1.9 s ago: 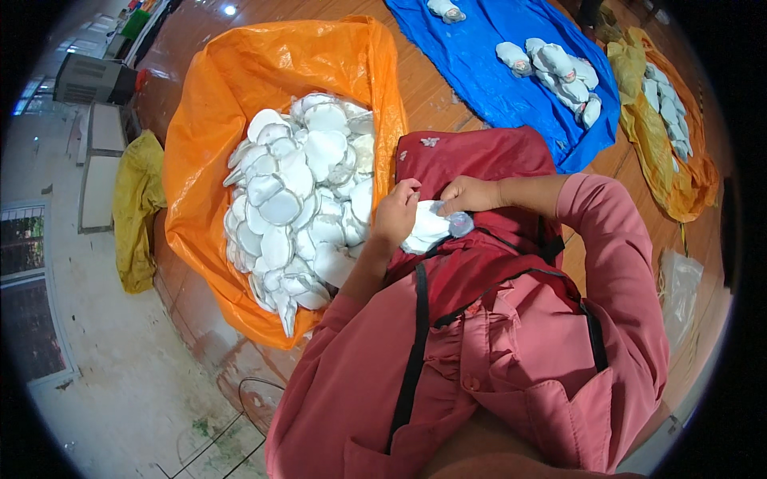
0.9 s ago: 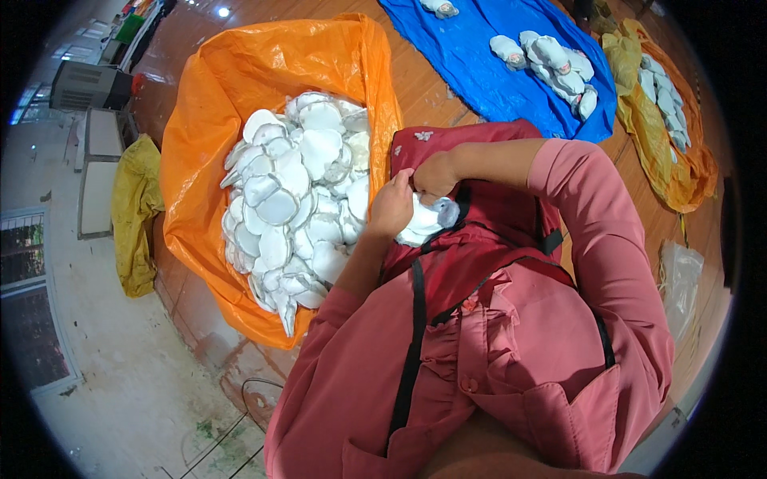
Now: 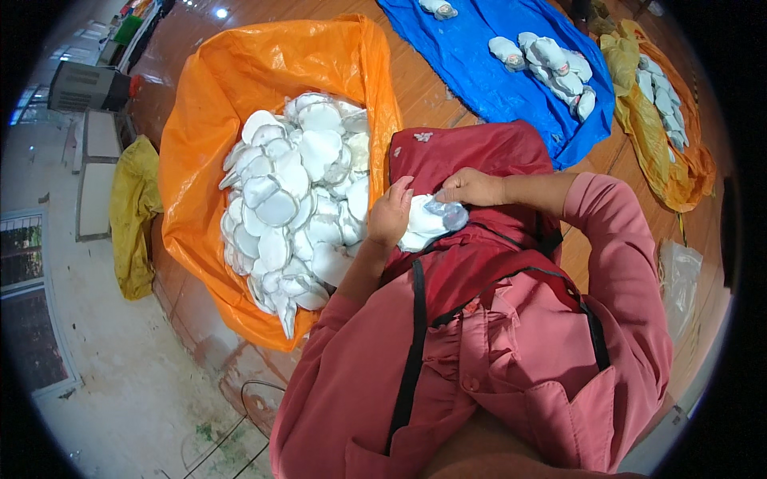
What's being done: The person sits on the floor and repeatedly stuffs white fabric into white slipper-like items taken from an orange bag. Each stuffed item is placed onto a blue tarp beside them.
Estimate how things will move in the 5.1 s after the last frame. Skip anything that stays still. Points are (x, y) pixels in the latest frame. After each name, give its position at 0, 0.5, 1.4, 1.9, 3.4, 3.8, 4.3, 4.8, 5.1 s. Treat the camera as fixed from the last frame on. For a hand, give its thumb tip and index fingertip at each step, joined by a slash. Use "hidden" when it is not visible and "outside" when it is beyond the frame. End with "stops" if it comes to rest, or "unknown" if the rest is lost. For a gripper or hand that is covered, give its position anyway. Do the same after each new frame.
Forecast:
white and grey plush toy skin: (428, 220) (427, 216) (429, 216) (414, 200) (428, 200) (435, 194) (431, 191) (429, 189) (415, 173)
left hand: (408, 192)/(407, 178) (408, 189)/(409, 175) (440, 230)/(427, 183) (440, 215)/(428, 170) (442, 218)/(435, 177) (439, 197)/(434, 175) (435, 192)/(427, 171) (433, 207)/(422, 168) (425, 190)/(401, 157)
right hand: (437, 199)/(449, 209) (437, 188)/(455, 188) (431, 216)/(448, 205) (419, 196)/(427, 206) (443, 186)/(448, 193) (445, 192)/(455, 191) (448, 178)/(449, 184) (438, 172)/(440, 174) (440, 196)/(434, 169)

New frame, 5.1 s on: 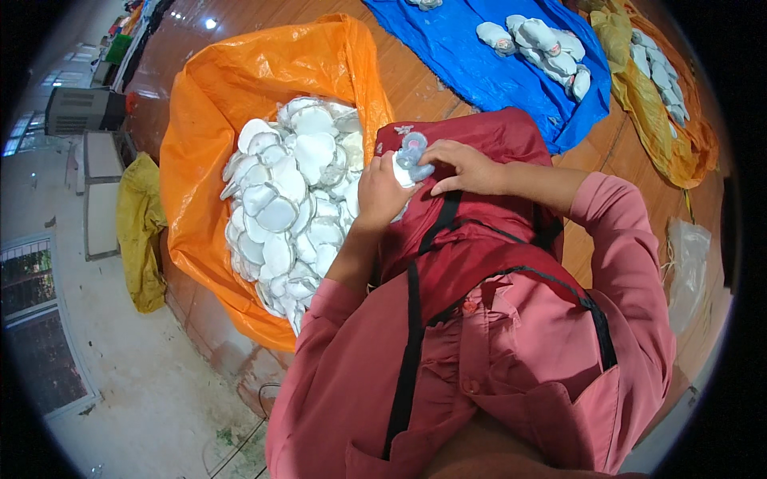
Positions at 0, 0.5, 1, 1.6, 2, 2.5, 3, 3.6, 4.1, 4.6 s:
white and grey plush toy skin: (406, 170) (401, 189) (416, 209) (428, 202) (420, 200) (418, 202) (418, 207) (416, 214) stops
left hand: (419, 187)/(392, 155) (421, 205)/(409, 185) (432, 213)/(435, 203) (438, 219)/(417, 197) (423, 201)/(412, 183) (415, 205)/(405, 185) (416, 214)/(409, 194) (414, 211)/(406, 194) (424, 235)/(427, 228) (426, 237)/(429, 232)
right hand: (433, 192)/(424, 166) (418, 189)/(407, 173) (419, 184)/(414, 184) (426, 166)/(419, 178) (430, 175)/(420, 173) (427, 203)/(416, 178) (425, 218)/(417, 180) (422, 223)/(417, 184) (425, 226)/(417, 199) (433, 231)/(412, 195)

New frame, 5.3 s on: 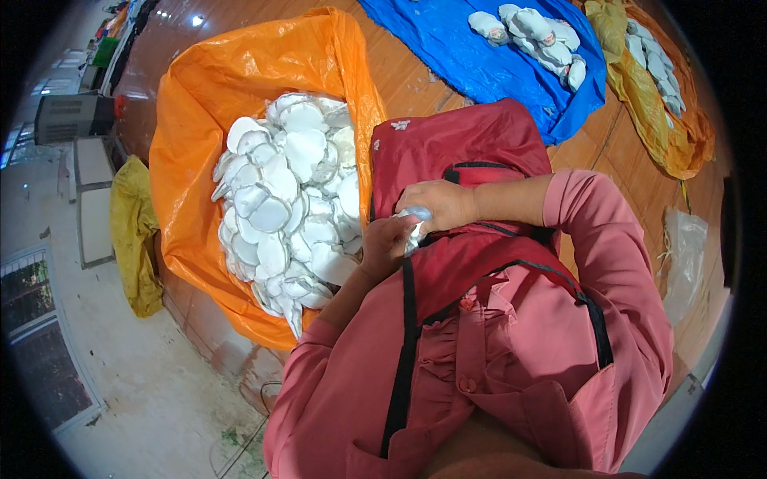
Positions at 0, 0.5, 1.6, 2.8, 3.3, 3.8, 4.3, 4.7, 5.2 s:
white and grey plush toy skin: (415, 224) (419, 223) (416, 220) (407, 210) (410, 213) (400, 218) (400, 221) (399, 219) (401, 194)
left hand: (413, 228)/(416, 220) (421, 245)/(432, 239) (414, 247)/(427, 239) (419, 199)/(394, 177) (422, 208)/(391, 186) (408, 209)/(383, 185) (397, 207)/(373, 196) (390, 203)/(375, 192) (390, 187)/(376, 172)
right hand: (419, 236)/(403, 216) (426, 232)/(416, 217) (412, 211)/(406, 209) (392, 173)/(397, 175) (398, 177)/(401, 180) (374, 186)/(383, 185) (375, 193)/(384, 187) (383, 196)/(390, 186) (397, 175)/(387, 158)

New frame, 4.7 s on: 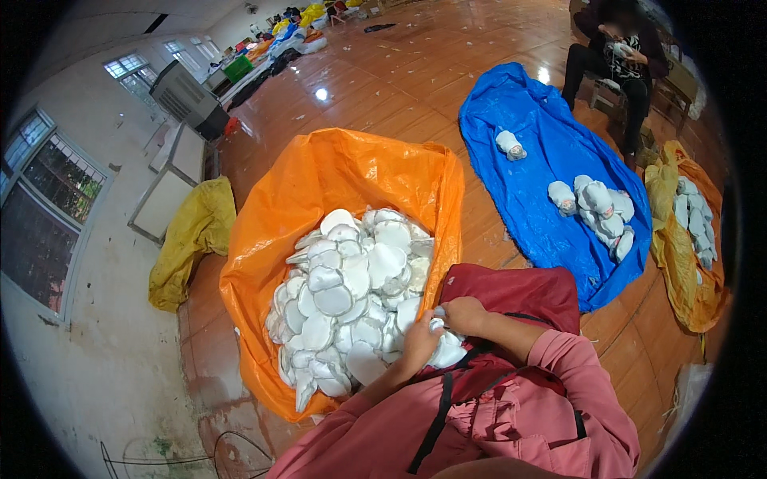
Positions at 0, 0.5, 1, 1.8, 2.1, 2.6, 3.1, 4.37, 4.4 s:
white and grey plush toy skin: (445, 344) (456, 324) (460, 320) (455, 314) (456, 314) (455, 320) (450, 327) stops
left hand: (442, 329)/(434, 316) (449, 315)/(442, 300) (450, 307)/(444, 295) (445, 298)/(443, 295) (451, 300)/(443, 288) (458, 299)/(456, 287) (466, 306)/(461, 301) (448, 305)/(449, 300) (448, 304)/(448, 299)
right hand: (440, 321)/(448, 315) (459, 307)/(455, 292) (461, 318)/(460, 289) (455, 304)/(457, 281) (458, 301)/(461, 281) (457, 307)/(460, 270) (450, 315)/(464, 264) (449, 323)/(460, 335) (448, 324)/(458, 336)

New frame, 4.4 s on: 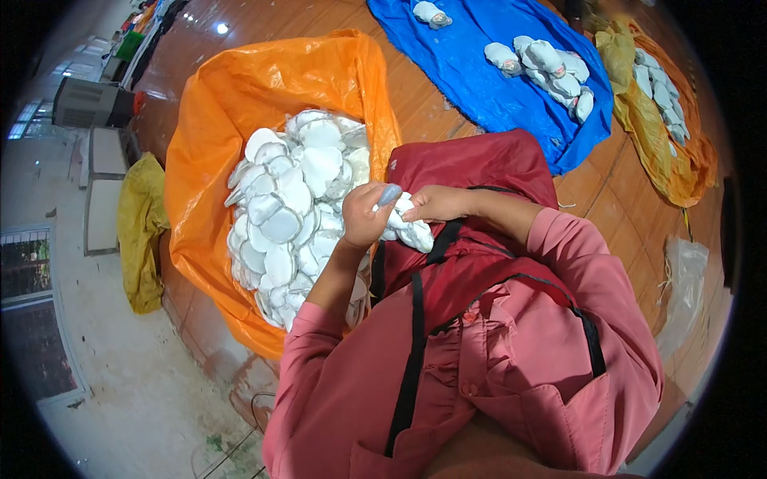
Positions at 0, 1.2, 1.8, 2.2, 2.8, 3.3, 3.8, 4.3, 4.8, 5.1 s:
white and grey plush toy skin: (405, 222) (403, 229) (409, 229) (407, 229) (422, 224) (420, 200) (423, 221) (428, 233) (436, 244) (440, 245)
left hand: (394, 196)/(393, 190) (369, 192)/(378, 196) (375, 188)/(383, 189) (379, 188)/(387, 191) (391, 187)/(398, 183) (412, 214)/(393, 176) (420, 245)/(403, 211) (409, 249)/(400, 223) (409, 242)/(401, 239) (419, 249)/(407, 243)
right hand: (402, 218)/(418, 227) (415, 196)/(427, 207) (409, 215)/(409, 228) (412, 223)/(413, 235) (422, 232)/(401, 217) (424, 221)/(415, 177) (426, 239)/(412, 203) (407, 228)/(425, 212) (425, 240)/(438, 239) (434, 245)/(447, 248)

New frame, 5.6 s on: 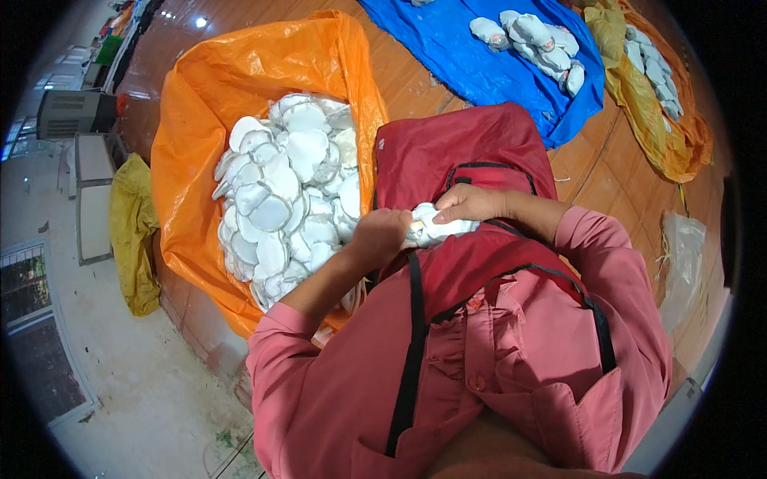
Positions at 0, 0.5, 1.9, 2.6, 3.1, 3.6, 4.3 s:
white and grey plush toy skin: (435, 226) (432, 220) (425, 212) (428, 217) (426, 221) (428, 223) (432, 236)
left hand: (414, 238)/(404, 225) (428, 225)/(412, 198) (409, 198)/(396, 177) (420, 210)/(402, 180) (420, 209)/(403, 189) (426, 211)/(408, 199) (428, 246)/(414, 225)
right hand: (435, 223)/(452, 228) (436, 218)/(453, 218) (433, 187)/(445, 212) (422, 192)/(436, 200) (421, 191)/(427, 195) (424, 193)/(429, 198) (426, 214)/(434, 222)

